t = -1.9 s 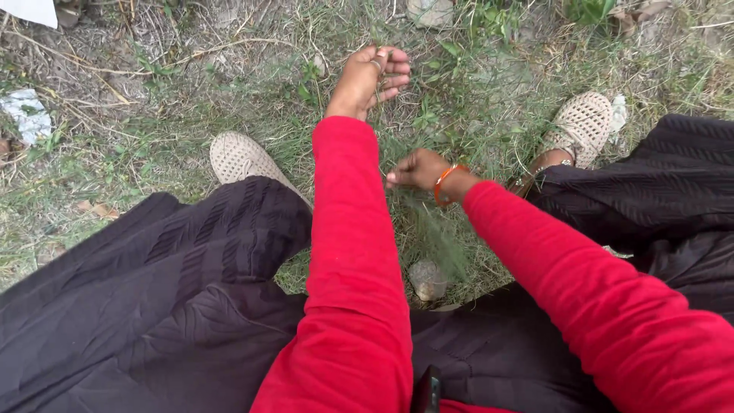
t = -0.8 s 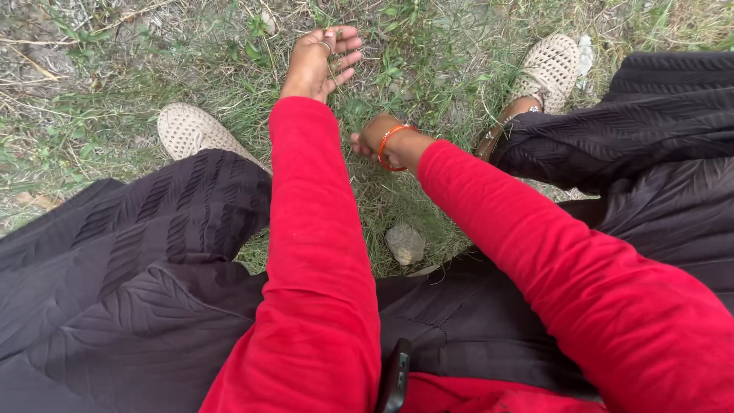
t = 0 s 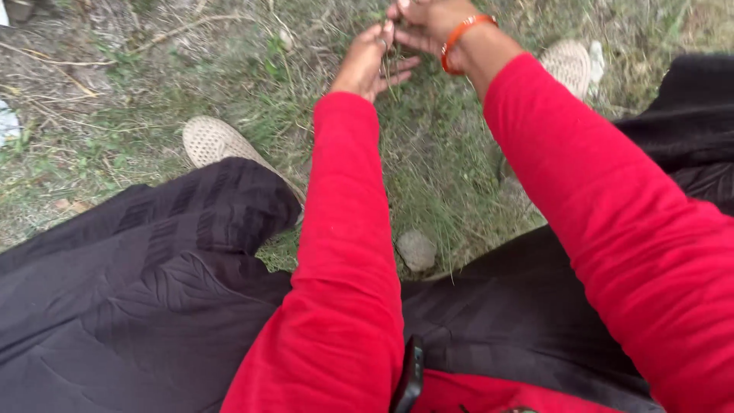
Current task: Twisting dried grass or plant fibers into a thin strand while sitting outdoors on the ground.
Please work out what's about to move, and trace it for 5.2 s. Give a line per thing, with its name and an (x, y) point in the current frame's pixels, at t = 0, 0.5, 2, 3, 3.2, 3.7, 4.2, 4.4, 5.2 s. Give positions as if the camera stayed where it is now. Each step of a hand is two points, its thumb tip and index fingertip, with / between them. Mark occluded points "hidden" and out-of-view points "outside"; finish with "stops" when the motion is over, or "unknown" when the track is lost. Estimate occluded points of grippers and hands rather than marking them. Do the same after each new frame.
bunch of green grass blades: (388, 32) (390, 24) (396, 46) (397, 26) (403, 39) (429, 23) outside outside (379, 27)
left hand: (390, 28)/(402, 30) (389, 23)/(397, 40) (391, 55)/(396, 70) (393, 24)/(401, 39) (402, 27)/(411, 41) (435, 24)/(439, 41) outside/(345, 10) outside/(347, 11) (373, 32)/(380, 49)
right hand: (400, 7)/(400, 14) (481, 36)/(501, 32) (409, 126)/(425, 135) (430, 76)/(428, 84) outside (441, 15)/(437, 14) (501, 55)/(495, 44) (453, 106)/(448, 62) (411, 142)/(438, 148)

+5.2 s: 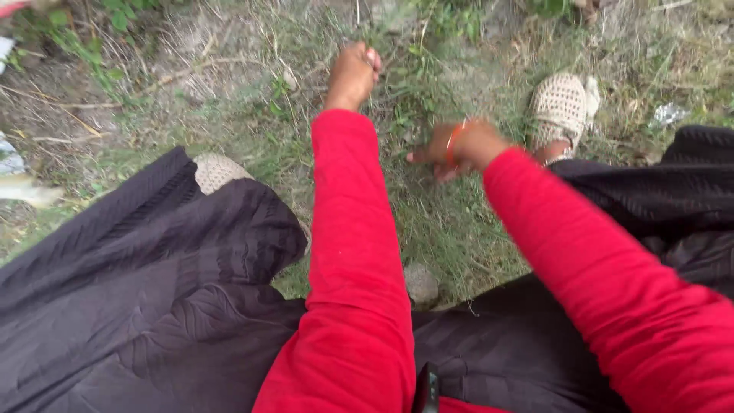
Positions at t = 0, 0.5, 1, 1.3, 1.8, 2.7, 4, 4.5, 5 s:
bunch of green grass blades: (378, 44) (381, 51) (366, 51) (373, 46) outside (458, 2) outside hidden hidden
leafy green weed sprig: hidden (420, 98) (417, 99) (422, 102) outside hidden hidden hidden hidden
left hand: (373, 49)/(380, 65) (369, 70)/(378, 83) (359, 62)/(369, 76) (367, 61)/(375, 75) (392, 20)/(408, 30) outside outside (381, 14)/outside (378, 11)/outside
right hand: (412, 159)/(440, 163) (383, 114)/(393, 113) (402, 110)/(392, 116) (405, 120)/(397, 128) outside (444, 30)/(458, 24) outside unknown

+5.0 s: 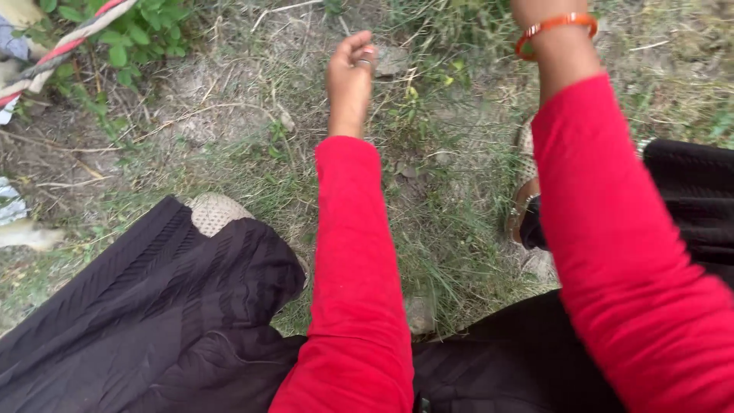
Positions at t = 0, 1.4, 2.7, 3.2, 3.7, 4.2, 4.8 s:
left hand: (370, 48)/(366, 32) (364, 55)/(362, 41) (371, 69)/(368, 58) (371, 78)/(367, 66) (364, 76)/(361, 64) (352, 84)/(353, 78) (354, 84)/(354, 78)

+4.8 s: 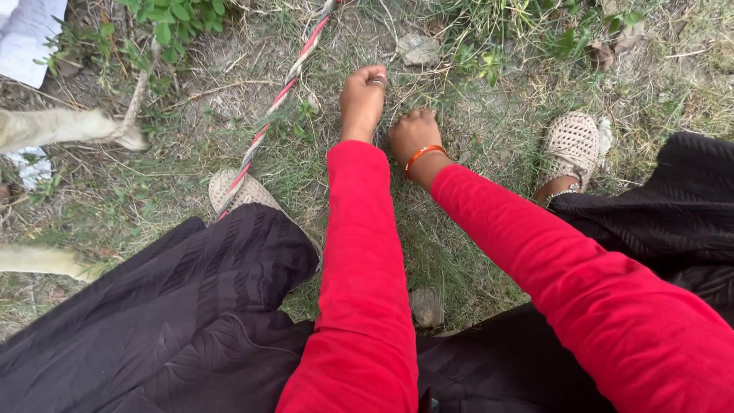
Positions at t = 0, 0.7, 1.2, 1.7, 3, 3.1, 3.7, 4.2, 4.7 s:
tuft of dry grass: hidden hidden hidden hidden (413, 144) (411, 143) (409, 145) (437, 123) (498, 2)
left hand: (381, 73)/(381, 67) (385, 68)/(386, 60) (381, 64)/(382, 54) (356, 70)/(354, 57) (363, 74)/(361, 65) (365, 75)/(363, 65) (365, 81)/(368, 64) (369, 68)/(370, 59) (382, 64)/(383, 51)
right hand: (399, 137)/(403, 135) (404, 147)/(407, 141) (434, 7)/(446, 8) (444, 22)/(436, 8) (422, 156)/(417, 152) (421, 156)/(415, 151) (423, 156)/(422, 152) (443, 124)/(455, 117) outside

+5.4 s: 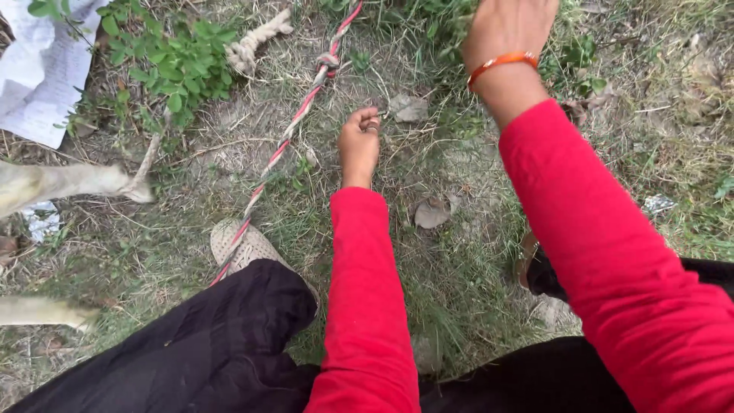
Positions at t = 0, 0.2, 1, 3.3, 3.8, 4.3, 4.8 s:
left hand: (376, 119)/(374, 108) (373, 119)/(371, 110) (372, 118)/(373, 109) (353, 89)/(358, 80) (354, 92)/(360, 82) (361, 94)/(366, 85) (355, 95)/(360, 86)

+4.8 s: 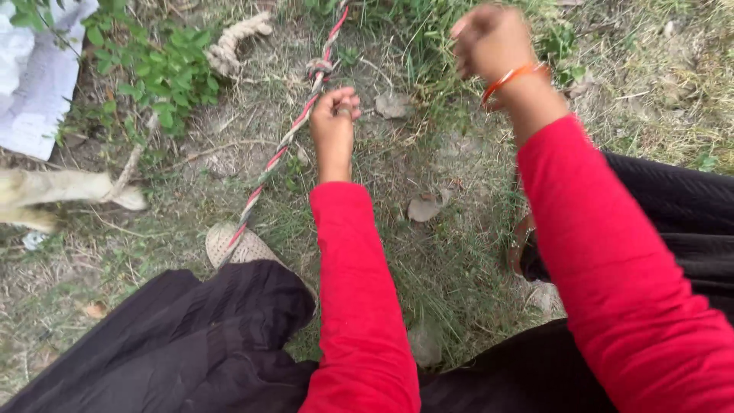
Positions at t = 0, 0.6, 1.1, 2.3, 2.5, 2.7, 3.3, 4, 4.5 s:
left hand: (346, 98)/(351, 89) (336, 116)/(340, 107) (341, 141)/(341, 141) (363, 117)/(360, 107) (369, 113)/(366, 103) (349, 123)/(351, 113) (375, 124)/(376, 116) (388, 130)/(388, 131) (391, 126)/(391, 125)
right hand: (459, 38)/(455, 39) (473, 29)/(479, 29) (350, 130)/(364, 122) (438, 47)/(437, 46) outside (500, 3)/outside (429, 156)/(438, 145) (436, 167)/(442, 168) (435, 169)/(443, 171)

